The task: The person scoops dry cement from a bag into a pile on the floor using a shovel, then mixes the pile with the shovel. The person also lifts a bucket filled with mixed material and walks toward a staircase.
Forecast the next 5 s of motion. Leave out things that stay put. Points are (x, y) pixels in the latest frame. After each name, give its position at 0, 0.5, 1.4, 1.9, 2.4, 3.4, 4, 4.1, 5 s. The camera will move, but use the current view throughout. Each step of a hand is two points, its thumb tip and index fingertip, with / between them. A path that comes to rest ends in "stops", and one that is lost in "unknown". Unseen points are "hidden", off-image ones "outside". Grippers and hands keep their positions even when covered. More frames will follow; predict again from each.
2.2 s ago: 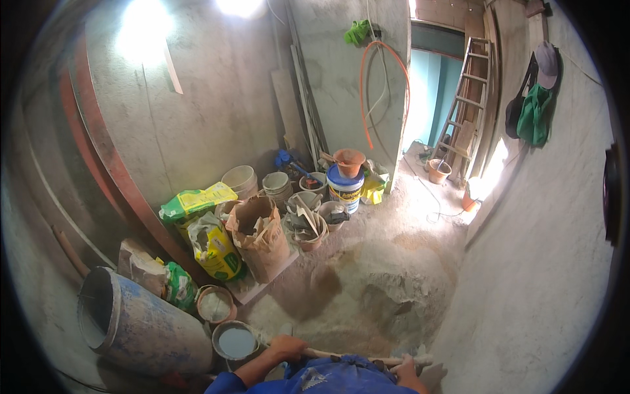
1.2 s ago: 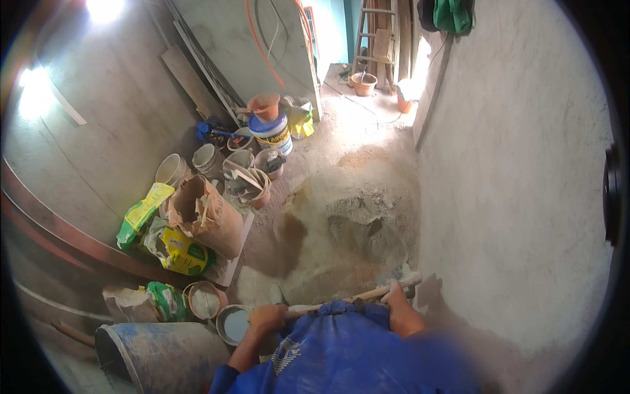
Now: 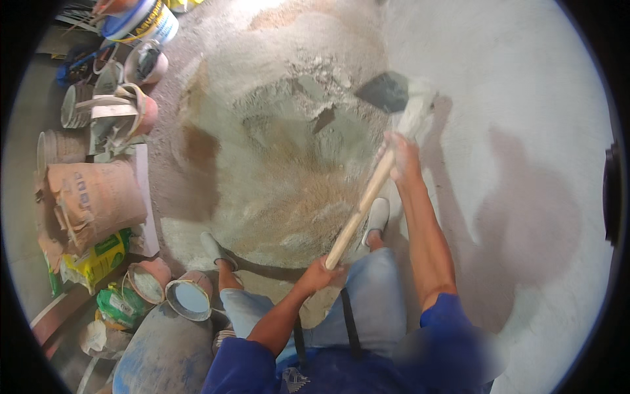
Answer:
long wooden-handled hoe: (381, 174) (305, 211) (389, 125) (354, 176) (346, 235) (359, 204) (409, 92) (411, 100) (351, 229)
left hand: (342, 270)/(337, 264) (314, 284)/(310, 284) (399, 179)/(392, 176) (337, 267)/(328, 263) (314, 335)/(307, 329) (328, 320)/(321, 310) (259, 299)/(252, 296) (258, 297)/(252, 294) (342, 292)/(337, 281)
right hand: (384, 133)/(388, 134) (297, 192)/(308, 186) (380, 101)/(392, 95) (343, 183)/(352, 179) (322, 262)/(330, 258) (341, 230)/(351, 226) (407, 108)/(411, 91) (415, 118)/(415, 99) (349, 212)/(359, 209)

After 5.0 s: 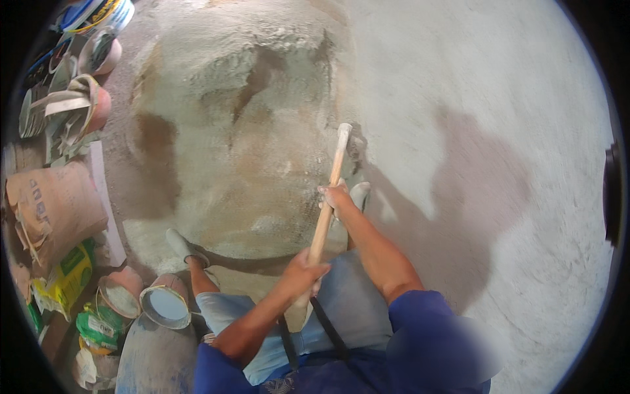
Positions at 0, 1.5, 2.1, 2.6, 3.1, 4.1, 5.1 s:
long wooden-handled hoe: (329, 202) (273, 250) (322, 107) (303, 189) (344, 149) (361, 123) hidden
left hand: (332, 270)/(324, 259) (244, 363)/(236, 353) (293, 189)/(289, 180) (294, 298)/(287, 291) (319, 287)/(307, 273) (150, 330)/(150, 327) (123, 334)/(138, 339)
right hand: (322, 186)/(332, 181) (249, 268)/(256, 265) (302, 114)/(318, 108) (286, 225)/(294, 218) (315, 194)/(324, 187) (352, 173)/(370, 162) (71, 56)/(74, 51)

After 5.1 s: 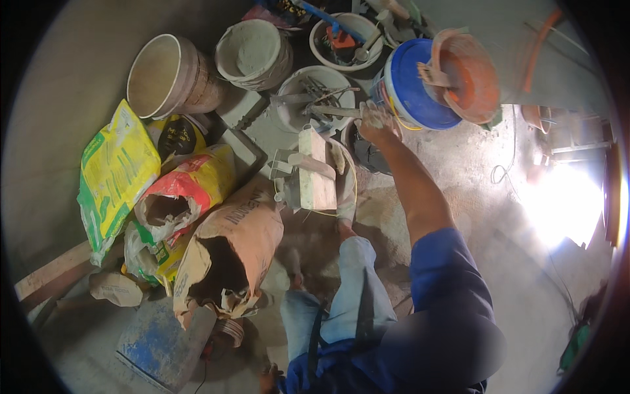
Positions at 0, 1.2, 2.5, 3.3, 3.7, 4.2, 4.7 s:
wooden-handled hatchet-like hammer: (340, 111) (423, 252) (404, 296) (519, 333) (542, 264) (575, 213) (585, 211)
metal-handled claw hammer: (292, 98) (292, 98) (291, 89) (468, 308) (561, 259) (572, 207) (583, 205)
left hand: (274, 364)/(275, 364) (280, 320)/(280, 318) (290, 101)/(289, 107) (420, 320)/(426, 309) (522, 282)/(522, 275) (570, 223)/(565, 211) (576, 145)/(570, 134)
right hand: (361, 120)/(365, 109) (421, 282)/(426, 275) (396, 328)/(398, 330) (468, 344)/(469, 329) (519, 262)/(514, 250) (562, 208)/(560, 205) (576, 210)/(573, 204)

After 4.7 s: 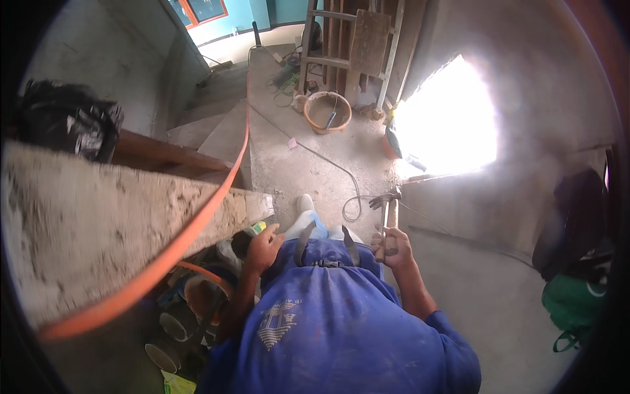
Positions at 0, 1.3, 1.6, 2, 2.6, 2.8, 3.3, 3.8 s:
wooden-handled hatchet-like hammer: (396, 218) (310, 79) (288, 67) (265, 65) (263, 58) (263, 61) stops
metal-handled claw hammer: (385, 220) (305, 84) (284, 73) (263, 69) (262, 61) (257, 70) stops
left hand: (282, 237)/(276, 227) (283, 130)/(268, 133) (275, 109)/(260, 112) (259, 99)/(249, 103) (251, 92)/(240, 98) (252, 90)/(241, 97) (257, 89)/(246, 91) (293, 65)/(287, 60)
right hand: (386, 229)/(378, 226) (316, 97)/(318, 100) (296, 86)/(298, 88) (268, 79)/(274, 75) (263, 70)/(270, 67) (261, 73)/(269, 71) (263, 94)/(272, 87) (293, 97)/(289, 91)

